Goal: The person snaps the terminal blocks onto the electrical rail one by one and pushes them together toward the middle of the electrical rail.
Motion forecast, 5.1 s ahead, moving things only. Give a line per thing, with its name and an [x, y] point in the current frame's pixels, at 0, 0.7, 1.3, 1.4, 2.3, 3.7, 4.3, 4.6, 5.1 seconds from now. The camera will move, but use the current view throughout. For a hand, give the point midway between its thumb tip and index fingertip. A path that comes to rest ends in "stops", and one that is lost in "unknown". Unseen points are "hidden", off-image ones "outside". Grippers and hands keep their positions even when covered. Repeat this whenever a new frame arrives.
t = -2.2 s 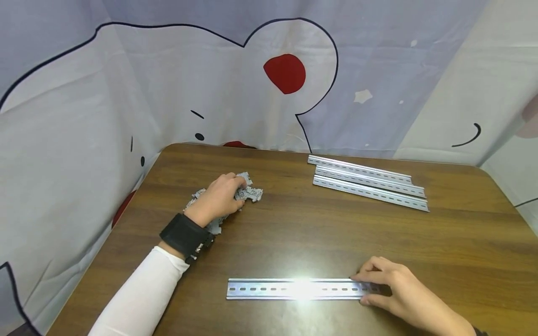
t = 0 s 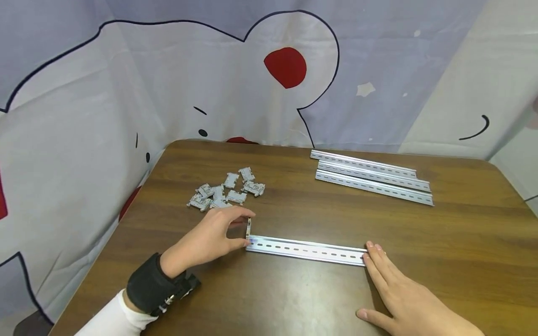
gray terminal block: [249, 229] [247, 238] [246, 243] [246, 243] [247, 245] [248, 243] [254, 244] [261, 244] [283, 244]
left hand: [250, 227] [250, 236] [250, 238] [250, 239] [251, 242] [248, 238] [253, 239] [259, 240] [282, 239]

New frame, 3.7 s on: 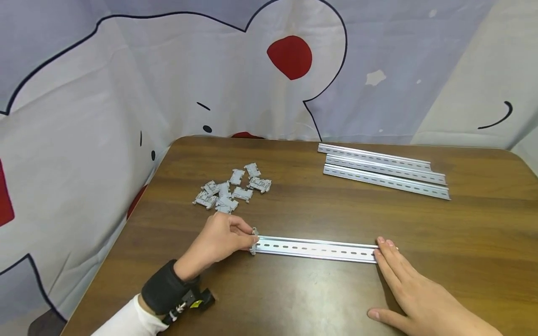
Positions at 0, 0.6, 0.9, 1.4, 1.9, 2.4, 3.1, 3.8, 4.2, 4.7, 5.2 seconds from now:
gray terminal block: [255, 242] [260, 243] [267, 243] [290, 243] [322, 242] [326, 242] [328, 241] [334, 243] stops
left hand: [254, 237] [259, 238] [266, 239] [289, 238] [319, 237] [325, 237] [327, 237] [333, 240] [315, 227] [230, 204] [228, 215]
right hand: [367, 278] [367, 277] [366, 278] [366, 278] [366, 270] [384, 263] stops

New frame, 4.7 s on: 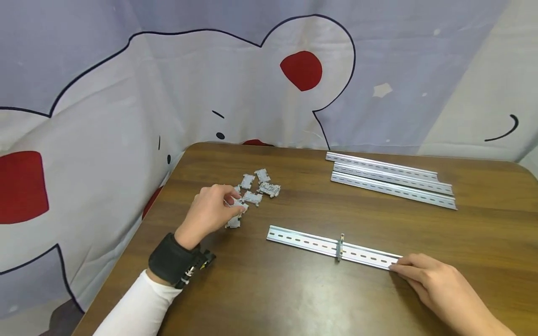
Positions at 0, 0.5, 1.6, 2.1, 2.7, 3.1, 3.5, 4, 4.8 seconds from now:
gray terminal block: [234, 220] hidden [231, 222] [264, 226] [272, 228] [273, 234] [274, 231] [274, 231] [277, 228]
left hand: [241, 205] [239, 216] [227, 212] [258, 220] [266, 223] [272, 222] [270, 218] [270, 219] [276, 226]

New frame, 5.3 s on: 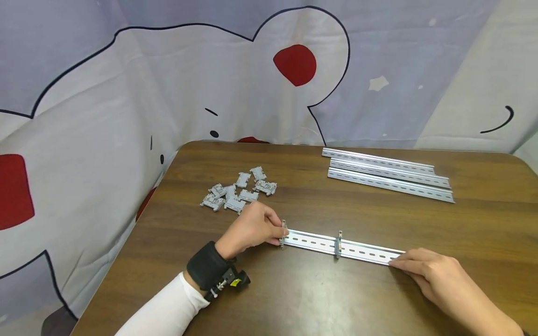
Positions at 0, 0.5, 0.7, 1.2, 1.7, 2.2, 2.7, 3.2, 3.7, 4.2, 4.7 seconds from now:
gray terminal block: [283, 233] [304, 237] [313, 239] [330, 243] [338, 245] [344, 245] stops
left hand: [283, 231] [303, 236] [312, 238] [330, 241] [338, 243] [344, 244] [343, 245] [343, 247] [317, 231] [249, 197] [241, 201]
right hand: [393, 263] [392, 264] [392, 264] [392, 264] [392, 265] [392, 264] [391, 259] [386, 267] [378, 268] stops

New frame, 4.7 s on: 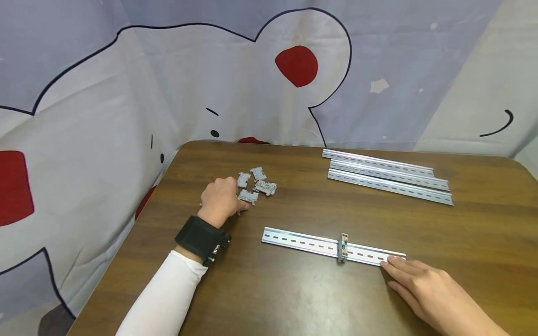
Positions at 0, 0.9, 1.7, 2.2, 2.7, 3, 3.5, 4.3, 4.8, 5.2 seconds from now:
gray terminal block: hidden [234, 213] [239, 215] [258, 227] [264, 239] [265, 242] [266, 241] [267, 241] [274, 242] [296, 244]
left hand: [241, 201] [235, 209] [237, 206] [255, 220] [259, 225] [260, 224] [268, 231] [266, 234] [272, 235] [294, 239]

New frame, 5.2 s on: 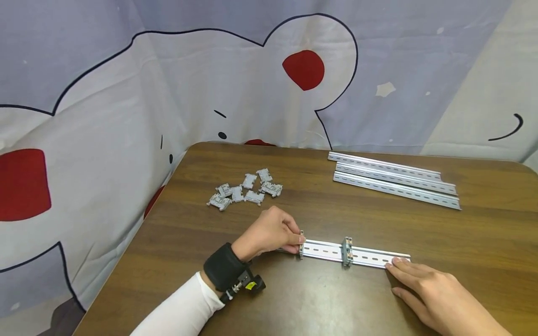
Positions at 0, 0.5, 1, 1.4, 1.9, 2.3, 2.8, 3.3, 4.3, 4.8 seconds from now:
slotted metal DIN rail: [337, 252] [336, 253] [336, 253] [337, 253] [336, 253] [338, 254] [338, 254] [343, 254] [458, 239] [455, 241]
gray terminal block: [350, 251] [350, 251] [350, 251] [350, 251] [350, 251] [350, 251] [351, 254] [355, 255] [478, 238] [475, 241]
gray terminal block: [346, 251] [346, 251] [346, 251] [346, 251] [346, 251] [346, 251] [348, 254] [350, 255] [473, 238] [470, 240]
gray terminal block: [301, 245] [326, 248] [343, 251] [345, 252] [343, 252] [343, 252] [344, 253] [346, 255] [468, 238] [465, 240]
left hand: [299, 239] [324, 243] [341, 246] [343, 247] [316, 241] [275, 237] [271, 243] [272, 237] [380, 224] [381, 229]
right hand: [381, 274] [381, 275] [381, 273] [382, 273] [385, 272] [400, 257] [402, 263] [409, 256] unknown

